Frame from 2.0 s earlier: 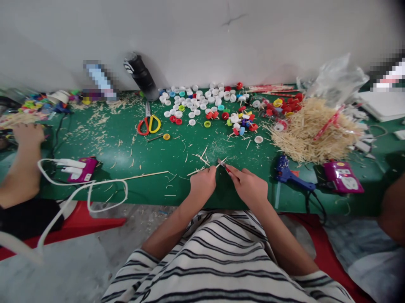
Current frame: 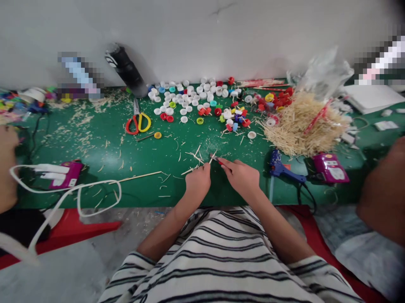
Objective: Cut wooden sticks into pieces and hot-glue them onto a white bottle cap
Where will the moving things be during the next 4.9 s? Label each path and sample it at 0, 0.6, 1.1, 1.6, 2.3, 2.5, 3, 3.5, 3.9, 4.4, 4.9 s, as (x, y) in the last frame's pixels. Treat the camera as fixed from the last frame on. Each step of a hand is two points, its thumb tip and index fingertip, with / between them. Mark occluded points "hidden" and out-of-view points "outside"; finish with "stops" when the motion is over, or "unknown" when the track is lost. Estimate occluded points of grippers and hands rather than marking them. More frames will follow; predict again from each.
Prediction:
red utility knife: (223, 163) (230, 170) (225, 170) (224, 170) (220, 167) (220, 167) (224, 171) (220, 166) (224, 168) (230, 163) (223, 169)
right hand: (224, 164)/(221, 157) (233, 172)/(228, 166) (227, 173)/(222, 166) (226, 173)/(220, 166) (223, 168)/(220, 161) (223, 169)/(220, 161) (226, 173)/(223, 165) (223, 170)/(221, 162) (225, 170)/(223, 162) (231, 166)/(227, 159) (225, 171)/(221, 166)

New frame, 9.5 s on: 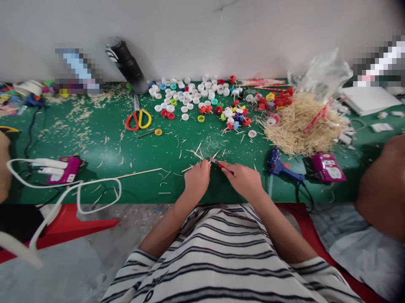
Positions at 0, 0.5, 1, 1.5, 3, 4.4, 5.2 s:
red utility knife: (221, 166) (221, 162) (231, 160) (223, 168) (224, 166) (225, 164) (218, 165)
short wooden stick: (211, 160) (210, 159) (209, 164) (207, 164) (207, 162) (209, 161) (205, 166)
left hand: (209, 165)/(205, 169) (208, 165)/(206, 169) (204, 171)/(203, 175) (204, 171)/(202, 175) (203, 169)/(202, 173) (205, 167)/(204, 171) (203, 171)/(202, 178)
right hand: (224, 168)/(220, 163) (223, 164)/(219, 159) (233, 160)/(228, 154) (227, 170)/(221, 164) (226, 169)/(220, 163) (225, 165)/(221, 161) (220, 166)/(216, 160)

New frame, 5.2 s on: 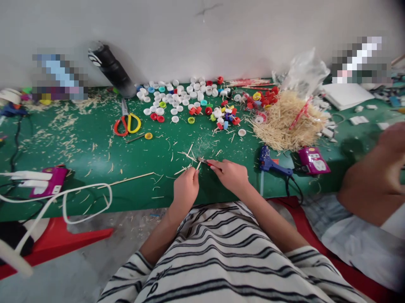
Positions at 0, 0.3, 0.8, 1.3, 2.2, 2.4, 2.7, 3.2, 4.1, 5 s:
red utility knife: (211, 165) (210, 166) (213, 163) (219, 161) (217, 159) (216, 160) (215, 160) (215, 162) (215, 166) (214, 166)
short wooden stick: (198, 167) (198, 168) (194, 165) (203, 157) (205, 158) (204, 159) (202, 160) (195, 166) (194, 164) (197, 172)
left hand: (196, 172)/(196, 180) (196, 175)/(196, 181) (191, 169)/(190, 176) (201, 162)/(197, 168) (204, 163)/(200, 168) (203, 163)/(199, 169) (201, 164)/(197, 171) (190, 172)/(186, 184) (191, 169)/(186, 169) (186, 213)/(189, 206)
right hand: (213, 166)/(209, 161) (212, 168)/(209, 162) (216, 165)/(211, 159) (221, 163)/(217, 159) (218, 161)/(216, 155) (217, 162)/(215, 155) (216, 163)/(213, 155) (217, 163)/(214, 156) (219, 168)/(214, 160) (218, 169)/(214, 160)

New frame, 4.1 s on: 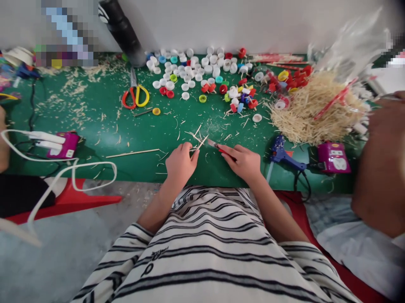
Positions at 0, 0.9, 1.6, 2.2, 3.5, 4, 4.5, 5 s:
short wooden stick: (200, 146) (202, 154) (202, 154) (202, 154) (202, 154) (202, 154) (203, 152) (208, 150)
left hand: (196, 151)/(191, 150) (186, 192)/(190, 187) (157, 194)/(160, 188) (190, 192)/(193, 182) (213, 209)/(215, 209) (208, 179)/(210, 180) (199, 160)/(197, 159) (197, 158)/(201, 156)

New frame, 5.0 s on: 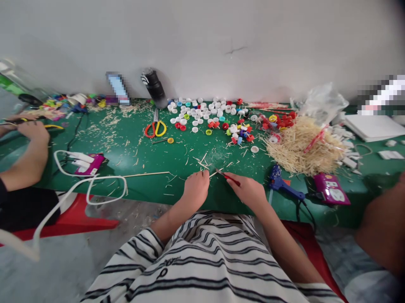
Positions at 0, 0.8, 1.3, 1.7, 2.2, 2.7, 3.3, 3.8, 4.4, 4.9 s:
red utility knife: (227, 178) (227, 181) (223, 178) (219, 174) (220, 176) (219, 173) (220, 173) (223, 177) (222, 170) (224, 177)
left hand: (202, 181)/(206, 180) (214, 178)/(209, 181) (213, 177)/(208, 180) stops
right hand: (229, 180)/(226, 174) (226, 182)/(223, 176) (224, 180)/(223, 172) (220, 176)/(219, 168) (222, 179)/(221, 171) (220, 176)/(219, 169) (222, 176)/(221, 168) (224, 179)/(223, 171) (224, 173)/(222, 166) (226, 179)/(224, 172)

